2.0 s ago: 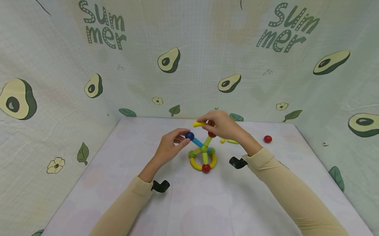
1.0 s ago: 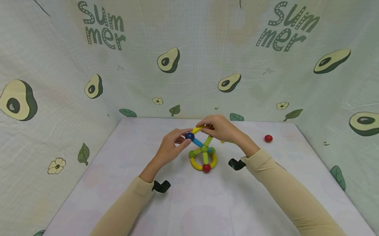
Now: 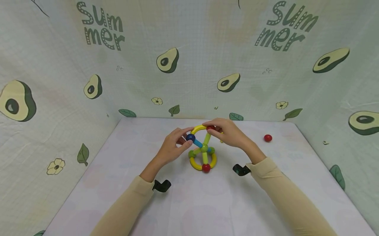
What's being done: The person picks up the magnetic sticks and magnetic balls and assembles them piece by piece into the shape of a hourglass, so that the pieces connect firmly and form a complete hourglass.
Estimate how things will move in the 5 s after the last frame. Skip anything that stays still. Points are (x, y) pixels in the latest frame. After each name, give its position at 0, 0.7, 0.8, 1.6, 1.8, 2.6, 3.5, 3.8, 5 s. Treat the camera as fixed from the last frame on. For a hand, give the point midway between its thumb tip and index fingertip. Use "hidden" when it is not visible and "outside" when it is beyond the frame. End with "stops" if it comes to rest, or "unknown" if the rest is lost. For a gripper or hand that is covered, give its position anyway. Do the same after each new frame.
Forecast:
yellow curved magnetic stick: (199, 128) (194, 129) stops
light green straight magnetic stick: (232, 141) (232, 141) (232, 141) (232, 141) (232, 141) (232, 141) (232, 142) (232, 144) (212, 135)
right hand: (207, 130) (201, 128) (200, 129) (200, 129) (206, 127) (233, 137) (234, 143) (234, 145) (214, 136)

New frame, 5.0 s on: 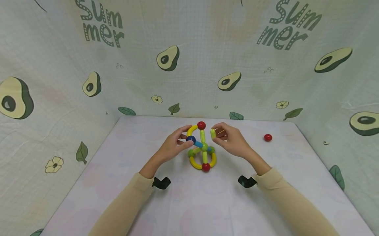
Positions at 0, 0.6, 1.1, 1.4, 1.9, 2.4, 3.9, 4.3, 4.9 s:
light green straight magnetic stick: (213, 135) (206, 138) stops
red magnetic ball: (268, 138) (268, 138) (268, 138) (268, 138) (268, 138) (268, 138) (261, 138) (244, 132) (217, 130)
right hand: (214, 136) (207, 138) (205, 140) (205, 140) (223, 136) (260, 133) (263, 139) (246, 133) (218, 132)

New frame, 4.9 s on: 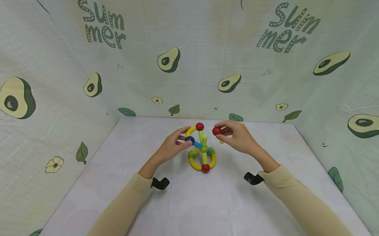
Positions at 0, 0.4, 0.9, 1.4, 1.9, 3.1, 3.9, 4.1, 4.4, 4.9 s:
red magnetic ball: (217, 131) (208, 132) stops
yellow curved magnetic stick: (222, 140) (222, 140) (222, 140) (222, 140) (222, 140) (222, 136) (219, 142) (219, 143) (220, 144) (220, 127)
right hand: (218, 133) (208, 135) (204, 135) (204, 134) (215, 131) (222, 137) (221, 143) (222, 145) (222, 145) (219, 128)

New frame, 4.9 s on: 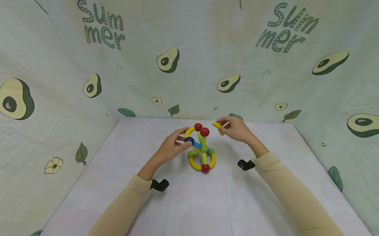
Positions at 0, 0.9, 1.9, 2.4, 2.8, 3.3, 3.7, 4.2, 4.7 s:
light green straight magnetic stick: (204, 142) hidden (206, 142) (209, 142) (210, 142) stops
red magnetic ball: (204, 132) hidden (208, 132) (214, 133) (217, 133) (220, 135) stops
yellow curved magnetic stick: (219, 127) (205, 117) (210, 117) (213, 119) (213, 119) (212, 123) (211, 124) stops
right hand: (219, 128) (205, 117) (209, 117) (212, 118) (213, 120) (212, 124) (211, 125) (212, 128) (218, 132)

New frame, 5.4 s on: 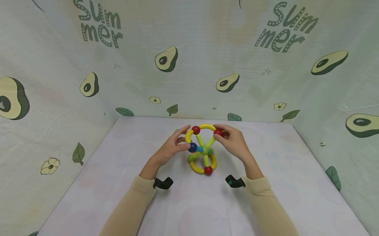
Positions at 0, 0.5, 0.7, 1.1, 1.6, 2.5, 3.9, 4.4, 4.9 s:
yellow curved magnetic stick: (188, 136) (188, 137) (188, 137) (187, 141) (186, 142) (184, 145) stops
light green straight magnetic stick: (211, 142) (210, 142) (210, 142) (209, 142) (207, 141) (204, 141) stops
red magnetic ball: (218, 133) (216, 132) (216, 133) (215, 132) (212, 131) (207, 129) stops
yellow curved magnetic stick: (208, 127) (206, 126) (205, 127) (203, 127) (202, 127) (197, 127) stops
right hand: (216, 132) (214, 131) (213, 131) (212, 131) (210, 131) (207, 131) (206, 131) (217, 130) (228, 133)

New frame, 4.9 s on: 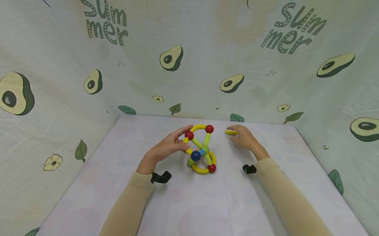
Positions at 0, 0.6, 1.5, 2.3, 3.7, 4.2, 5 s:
yellow curved magnetic stick: (231, 132) (231, 136) (230, 139) (225, 134) (221, 136) (224, 139) (223, 141)
left hand: (193, 136) (193, 136) (193, 136) (192, 137) (193, 141) (195, 143) (198, 141)
right hand: (231, 134) (234, 138) (232, 139) (225, 132) (217, 130) (220, 133) (219, 132)

